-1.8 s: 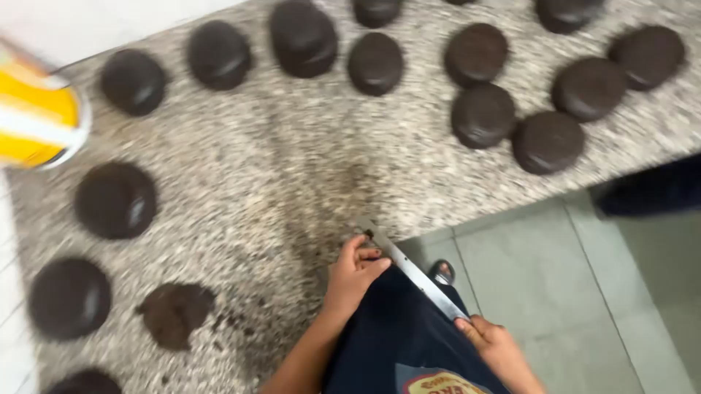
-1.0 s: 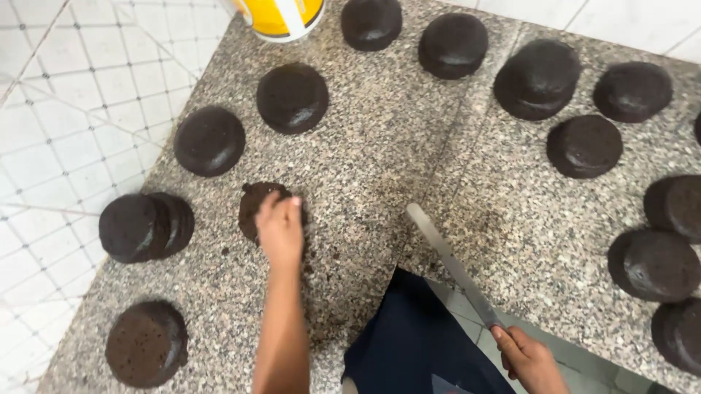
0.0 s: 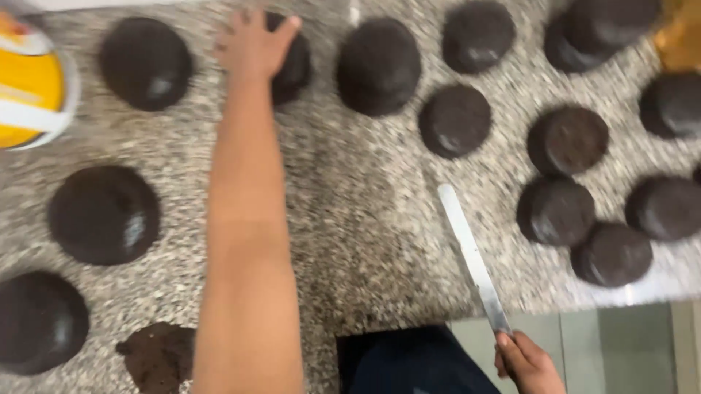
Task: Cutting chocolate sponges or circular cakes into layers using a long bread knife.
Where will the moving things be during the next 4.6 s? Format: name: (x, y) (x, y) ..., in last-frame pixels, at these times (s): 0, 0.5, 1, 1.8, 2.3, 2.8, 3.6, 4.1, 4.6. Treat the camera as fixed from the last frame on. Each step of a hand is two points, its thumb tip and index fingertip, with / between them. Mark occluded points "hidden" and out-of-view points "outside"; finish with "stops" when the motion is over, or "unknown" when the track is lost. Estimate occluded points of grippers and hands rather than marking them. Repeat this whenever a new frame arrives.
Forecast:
long bread knife: (480, 274) (403, 313) (481, 264) (489, 222) (481, 221) (482, 213) (459, 237) (474, 215) (466, 261)
round chocolate cake: (274, 60) (289, 118) (437, 212) (459, 202) (459, 203) (442, 196) (431, 192) (419, 184) (418, 187)
left hand: (295, 23)/outside (310, 82)/(270, 61) (413, 210)/(379, 183) (450, 248)/(461, 184) (455, 246)/(460, 184) (455, 267)/(434, 205) (436, 233)/(412, 172) (429, 245)/(391, 187) (417, 226)/(393, 163)
right hand: (500, 336)/(497, 347) (432, 335)/(445, 335) (501, 328)/(493, 313) (499, 256)/(495, 226) (491, 253)/(485, 224) (497, 249)/(490, 218) (474, 268)/(467, 236) (487, 243)/(479, 211) (484, 297)/(477, 266)

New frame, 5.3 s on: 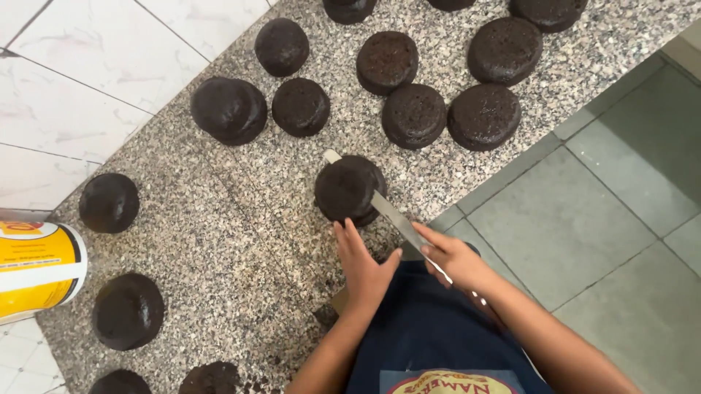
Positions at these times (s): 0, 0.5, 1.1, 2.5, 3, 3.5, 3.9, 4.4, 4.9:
long bread knife: (407, 230) (414, 259) (331, 327) (422, 216) (407, 218) (409, 225) (427, 255) (421, 227) (409, 229)
round chocolate cake: (350, 190) (350, 190) (350, 190) (361, 214) (354, 217) (355, 219) (355, 220) (354, 214) (353, 209)
domed chocolate cake top: hidden (359, 211) (274, 284) (221, 372) stops
left hand: (396, 247)/(337, 220) (331, 238)/(302, 221) (227, 309)/(254, 268) (345, 184)/(327, 179) (374, 261)/(360, 209) (375, 254)/(362, 210) (380, 249)/(360, 208) (373, 248)/(358, 202) (373, 238)/(357, 196)
right hand: (422, 250)/(412, 225) (435, 278)/(422, 253) (381, 334)/(355, 317) (443, 243)/(436, 219) (427, 242)/(417, 218) (437, 251)/(424, 226) (456, 282)/(441, 258) (448, 253)/(433, 230) (432, 251)/(417, 227)

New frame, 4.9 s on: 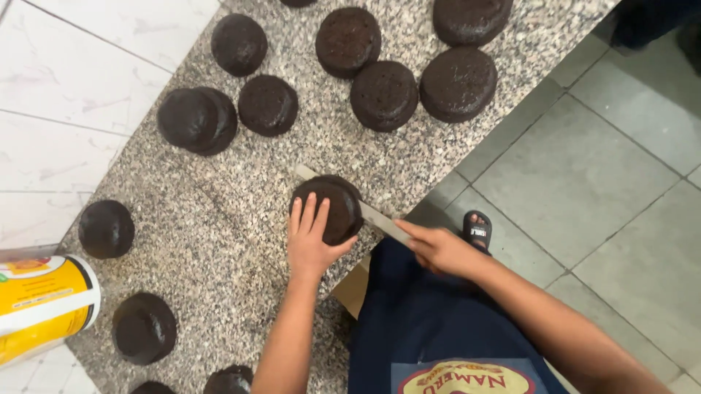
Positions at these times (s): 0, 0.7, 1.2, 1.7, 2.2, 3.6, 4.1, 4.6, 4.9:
long bread knife: (386, 224) (407, 225) (388, 230) (390, 205) (413, 231) (360, 230) (367, 253) (385, 255) (409, 229)
round chocolate cake: (326, 211) (321, 206) (317, 205) (323, 205) (325, 204) (323, 181) (329, 181) (321, 179) (321, 179)
flat chocolate cake layer: hidden hidden hidden hidden hidden hidden (326, 178) (251, 221) (218, 228)
left hand: (352, 237)/(326, 199) (346, 234)/(322, 197) (344, 228)/(315, 196) (359, 246)/(319, 201) (347, 235)/(318, 194) (328, 213)/(290, 187) (326, 171)/(292, 146) (224, 226)/(219, 215) (242, 185)/(226, 176)
right hand: (411, 244)/(394, 220) (433, 244)/(414, 222) (408, 244)/(389, 223) (414, 223)/(399, 202) (445, 253)/(426, 229) (382, 248)/(368, 225) (400, 272)/(381, 249) (426, 279)/(405, 254) (443, 263)/(429, 237)

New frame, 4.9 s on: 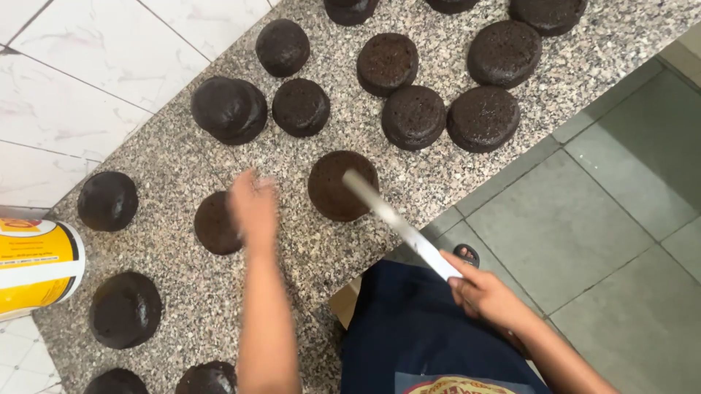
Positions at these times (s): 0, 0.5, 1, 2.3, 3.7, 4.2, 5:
long bread knife: (422, 245) (411, 216) (399, 223) (410, 213) (409, 211) (422, 236) (408, 210)
round chocolate cake: (343, 186) (341, 222) (345, 221) (351, 212) (349, 214) (348, 216) (339, 209)
left hand: (266, 180)/(251, 169) (328, 196)/(313, 195) (359, 215)/(337, 190) (354, 217)/(311, 205) (383, 254)/(356, 211) (372, 247)/(355, 209) (374, 248)/(346, 207)
right hand: (453, 283)/(440, 256) (433, 248)/(425, 221) (422, 250)/(412, 226) (435, 243)/(422, 217) (436, 233)/(422, 211) (450, 261)/(432, 237) (433, 231)/(417, 210)

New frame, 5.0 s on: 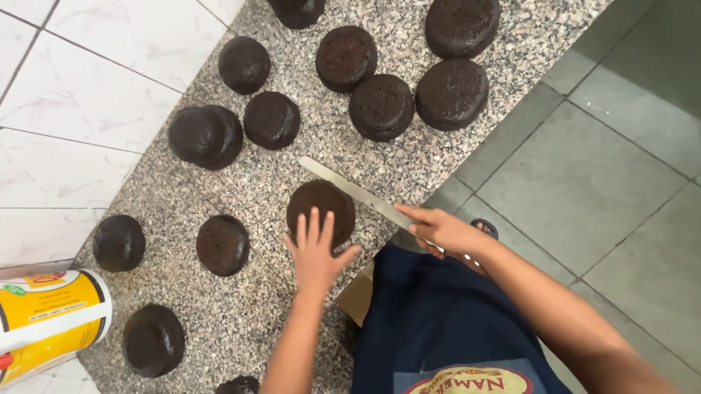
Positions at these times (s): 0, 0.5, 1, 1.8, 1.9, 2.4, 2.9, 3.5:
long bread knife: (386, 209) (402, 226) (419, 251) (383, 233) (371, 230) (357, 252) (284, 266) (410, 247)
flat chocolate cake layer: (222, 244) (222, 244) (222, 244) (222, 244) (222, 244) (222, 244) (211, 248) (307, 208)
left hand: (361, 249)/(328, 212) (353, 239)/(330, 205) (375, 246)/(332, 209) (357, 242)/(320, 204) (354, 238)/(319, 201) (351, 239)/(310, 203) (237, 241)/(214, 235) (359, 224)/(331, 192)
right hand: (412, 228)/(396, 207) (429, 246)/(409, 222) (445, 272)/(428, 247) (406, 253)/(390, 228) (392, 247)/(376, 223) (379, 266)/(362, 244) (297, 276)/(282, 256) (424, 264)/(410, 238)

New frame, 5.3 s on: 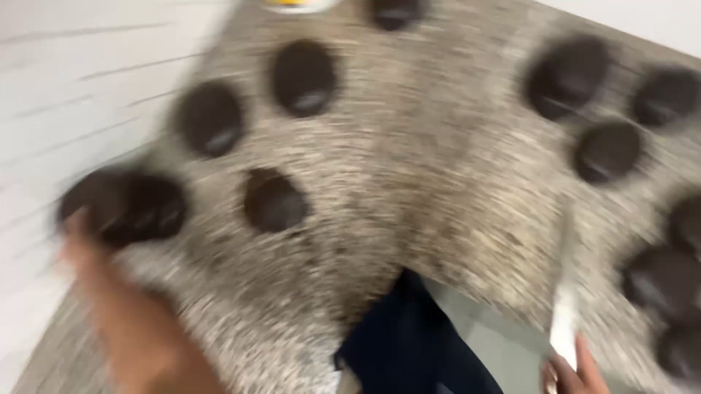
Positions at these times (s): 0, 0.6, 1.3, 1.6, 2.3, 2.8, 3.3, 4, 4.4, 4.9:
long bread knife: (564, 312) (479, 244) (519, 269) (540, 289) (583, 333) (632, 343) (625, 328) (617, 288) (598, 295) (594, 316)
round chocolate cake: (99, 208) (128, 200) (177, 188) hidden hidden hidden hidden hidden hidden hidden
round chocolate cake: (395, 11) (395, 11) (395, 11) (430, 11) (525, 183) (644, 280) (606, 243) (592, 246) (587, 246) (595, 245)
flat chocolate cake layer: (91, 204) (121, 197) (168, 187) hidden hidden hidden hidden hidden hidden hidden
left hand: (88, 218)/(84, 205) (468, 276)/(453, 251) (385, 136)/(376, 136) (428, 5)/outside (537, 179)/(513, 137) (593, 324)/(643, 273) (619, 289)/(630, 221) (562, 287)/(608, 236) (559, 284)/(604, 235) (579, 295)/(598, 228)
right hand: (540, 369)/(550, 343) (488, 290)/(496, 259) (527, 323)/(533, 297) unknown

